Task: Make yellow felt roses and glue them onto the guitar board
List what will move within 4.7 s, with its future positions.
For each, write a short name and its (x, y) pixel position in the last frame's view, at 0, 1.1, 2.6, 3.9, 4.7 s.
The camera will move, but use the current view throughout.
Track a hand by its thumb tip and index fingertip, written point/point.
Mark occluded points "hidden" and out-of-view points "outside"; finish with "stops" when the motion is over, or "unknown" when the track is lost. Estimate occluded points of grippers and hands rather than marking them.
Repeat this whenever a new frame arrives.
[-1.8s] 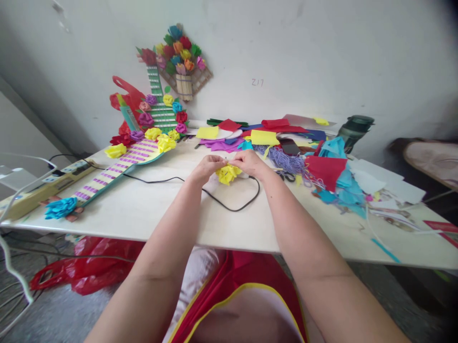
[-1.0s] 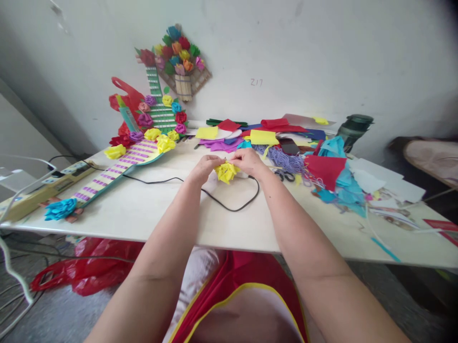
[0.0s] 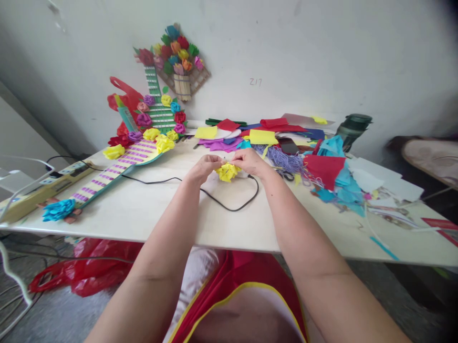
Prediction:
right hand: (232, 163)/(231, 167) (237, 161)/(234, 163) (237, 160)/(230, 162) (235, 160)/(233, 162) (235, 158)/(232, 157)

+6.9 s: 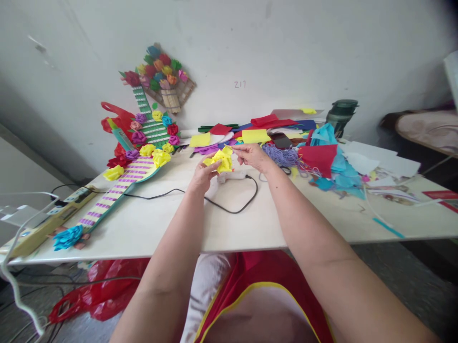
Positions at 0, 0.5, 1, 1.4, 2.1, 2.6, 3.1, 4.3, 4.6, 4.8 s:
yellow felt rose: (221, 160) (223, 167) (221, 172) (220, 176) (221, 178) stops
thin wooden stick: (239, 149) (234, 153) (233, 157) hidden hidden hidden hidden hidden hidden hidden
left hand: (220, 162)/(217, 155) (215, 159)/(218, 157) (218, 159)/(219, 161) (220, 164)/(220, 167) stops
right hand: (231, 151)/(227, 149) (228, 156)/(225, 156) (223, 160)/(221, 161) (224, 164)/(219, 163) (223, 165)/(217, 165) (222, 166)/(216, 165) (225, 166)/(216, 165) (224, 164)/(221, 168) stops

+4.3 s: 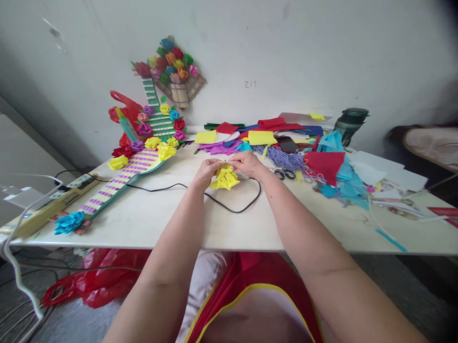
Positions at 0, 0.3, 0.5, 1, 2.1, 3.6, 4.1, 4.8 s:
right hand: (229, 163)/(226, 166) (229, 163)/(225, 165) (229, 164)/(225, 165) (229, 164)/(226, 165) (231, 165)/(230, 166) (229, 164)/(230, 171) (230, 165)/(229, 167) (230, 165)/(237, 170)

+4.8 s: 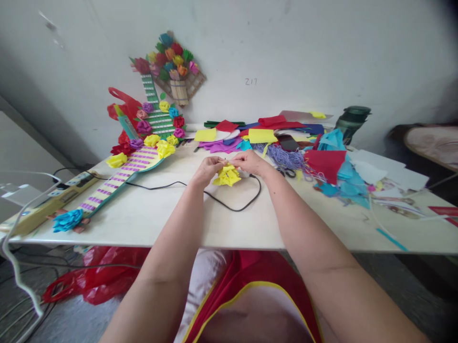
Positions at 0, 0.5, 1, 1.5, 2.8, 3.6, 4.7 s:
yellow felt rose: (228, 176) (228, 175) (230, 174) (229, 173) (228, 169) (227, 168) (227, 164)
left hand: (233, 164)/(227, 166) (231, 166)/(225, 166) (227, 166)/(225, 166) (229, 161)/(222, 166) (226, 159)/(220, 165) (228, 156)/(218, 163) (222, 156)/(219, 156)
right hand: (229, 163)/(237, 168) (231, 164)/(233, 169) (232, 162)/(230, 166) (233, 161)/(229, 164) (232, 160)/(227, 159) (232, 159)/(226, 159) (232, 158)/(224, 156)

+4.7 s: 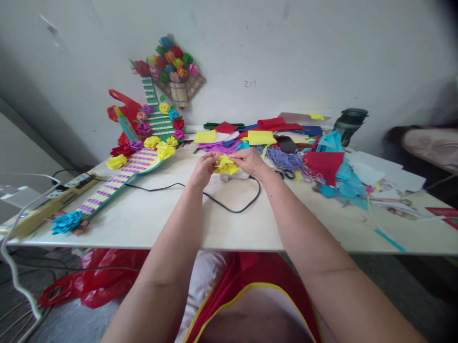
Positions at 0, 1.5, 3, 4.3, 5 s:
yellow felt rose: (227, 166) (224, 161) (217, 156) (216, 159) (216, 160)
white hot glue gun: (237, 175) (237, 175) (231, 172) (241, 149) (240, 151)
thin wooden stick: (230, 156) hidden (265, 171) hidden hidden
left hand: (221, 158)/(219, 157) (226, 163)/(223, 154) (221, 157)/(212, 146) (216, 163)/(216, 149) (217, 163)/(217, 150)
right hand: (232, 160)/(224, 158) (234, 157)/(231, 158) (236, 177)/(234, 169) (239, 162)/(241, 160) (239, 163)/(238, 159)

